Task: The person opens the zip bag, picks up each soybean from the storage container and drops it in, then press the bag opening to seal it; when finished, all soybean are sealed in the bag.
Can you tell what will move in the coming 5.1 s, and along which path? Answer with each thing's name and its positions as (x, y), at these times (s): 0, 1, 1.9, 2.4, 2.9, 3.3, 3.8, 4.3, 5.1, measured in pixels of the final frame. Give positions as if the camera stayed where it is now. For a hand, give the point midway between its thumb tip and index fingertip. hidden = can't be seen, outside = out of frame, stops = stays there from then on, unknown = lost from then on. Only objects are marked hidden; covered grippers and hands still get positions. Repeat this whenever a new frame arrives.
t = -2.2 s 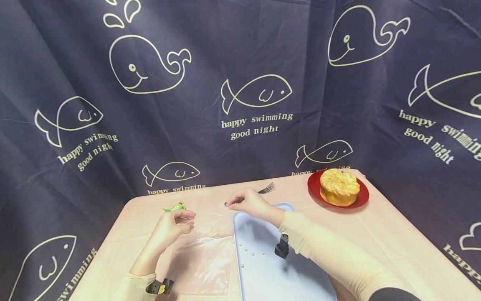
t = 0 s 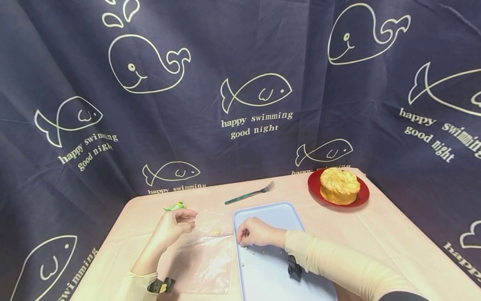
soybean: (240, 243) (217, 212) hidden hidden hidden hidden hidden hidden hidden
soybean: (246, 248) (246, 248) (246, 248) (246, 248) (244, 248) (241, 232) (225, 207) (216, 213) hidden
right hand: (244, 244) (222, 213) (246, 229) (249, 249) (249, 250) (246, 233) (230, 209) (222, 216) (247, 224)

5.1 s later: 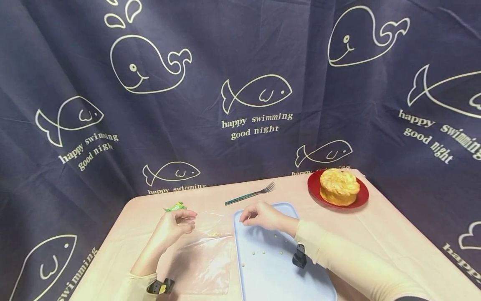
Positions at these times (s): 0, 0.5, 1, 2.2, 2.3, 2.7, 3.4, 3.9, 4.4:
soybean: (253, 253) (253, 253) (251, 253) (225, 210) (222, 210) (219, 211) hidden hidden hidden
right hand: (247, 224) (256, 251) (257, 257) (230, 212) (227, 212) (225, 213) (224, 211) (263, 215) (278, 237)

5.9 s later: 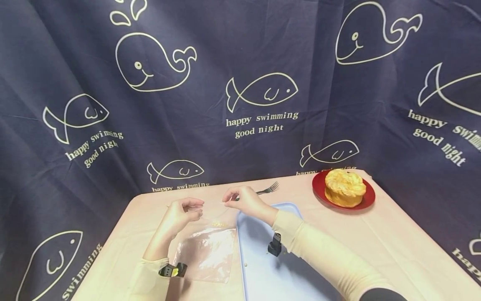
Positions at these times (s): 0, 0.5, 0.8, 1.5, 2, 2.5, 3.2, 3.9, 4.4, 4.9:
soybean: (246, 264) (246, 264) (246, 264) (244, 262) (250, 275) (250, 275) (245, 283) (234, 236) (222, 206) hidden
right hand: (229, 203) (251, 229) (253, 258) (249, 264) (253, 264) (256, 281) (251, 287) (244, 239) (229, 206) (234, 203)

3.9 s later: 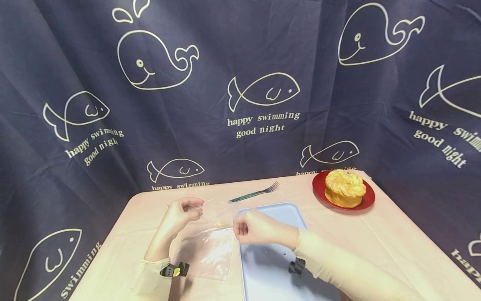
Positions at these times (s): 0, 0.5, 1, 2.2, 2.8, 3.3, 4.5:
soybean: (237, 236) (225, 205) hidden hidden hidden hidden hidden
soybean: (267, 252) (267, 252) (267, 252) (264, 252) (256, 238) (235, 213) hidden
right hand: (245, 239) (230, 205) (235, 203) (269, 255) (262, 239) (240, 215) (260, 207)

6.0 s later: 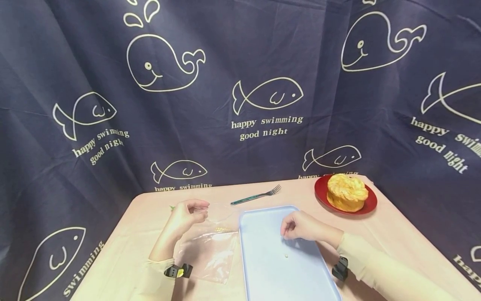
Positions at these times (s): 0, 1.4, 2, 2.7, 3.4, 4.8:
soybean: (284, 237) (233, 203) hidden hidden hidden hidden
soybean: (286, 257) (286, 257) (286, 257) (286, 260) (265, 232) hidden
right hand: (290, 237) (240, 205) (285, 246) (291, 264) (270, 235) (264, 206)

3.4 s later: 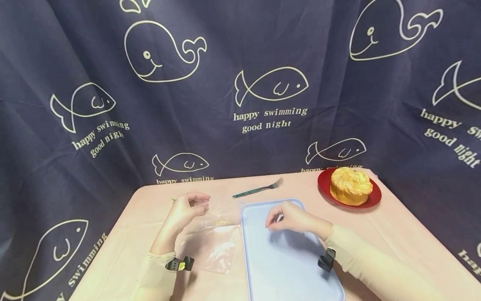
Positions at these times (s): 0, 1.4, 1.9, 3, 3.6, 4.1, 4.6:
soybean: hidden hidden (303, 230) (301, 230) (278, 211) (231, 201) (223, 203)
right hand: (273, 230) (266, 201) (301, 222) (307, 232) (283, 212) (236, 202) (228, 203)

